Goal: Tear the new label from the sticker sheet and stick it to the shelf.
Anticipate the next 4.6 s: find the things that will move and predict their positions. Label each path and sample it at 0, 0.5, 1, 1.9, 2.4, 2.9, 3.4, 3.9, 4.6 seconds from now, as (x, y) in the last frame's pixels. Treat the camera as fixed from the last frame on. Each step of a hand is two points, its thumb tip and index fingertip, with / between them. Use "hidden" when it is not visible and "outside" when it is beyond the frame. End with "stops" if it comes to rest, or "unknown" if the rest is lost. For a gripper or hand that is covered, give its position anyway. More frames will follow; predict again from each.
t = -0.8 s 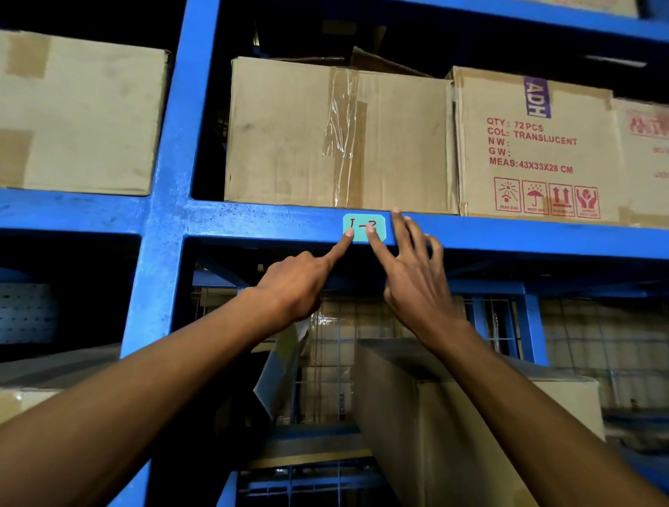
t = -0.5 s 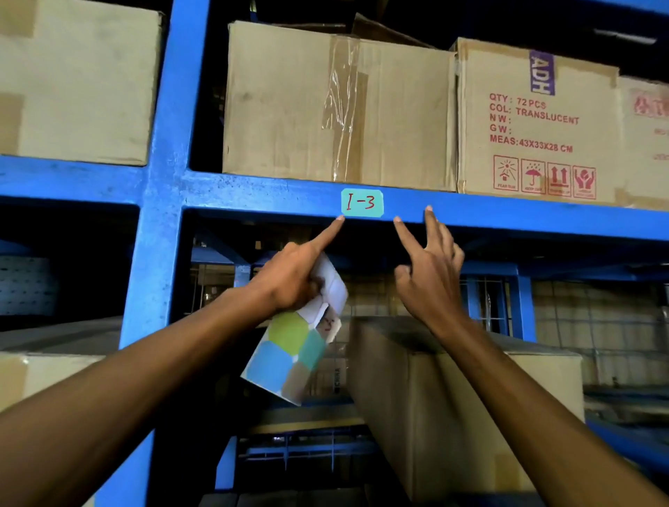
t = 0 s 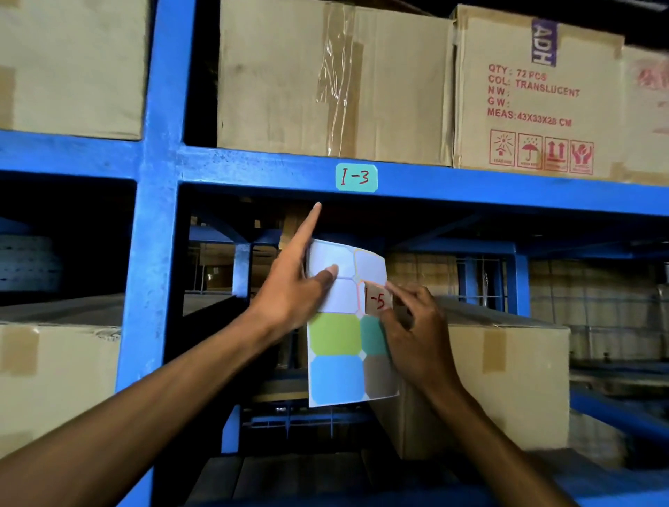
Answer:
multicolored sticker sheet: (348, 324) (336, 431) outside outside outside outside outside outside outside
gray-brown label marked 1-5: (377, 300) (394, 375) outside outside outside stops
left hand: (333, 264)/(319, 199) (313, 364)/(310, 310) outside/(347, 503) outside outside outside outside outside outside
right hand: (383, 304)/(384, 279) (413, 368)/(411, 362) outside/(407, 501) outside outside outside/(378, 486) outside/(388, 490) outside/(398, 498) unknown

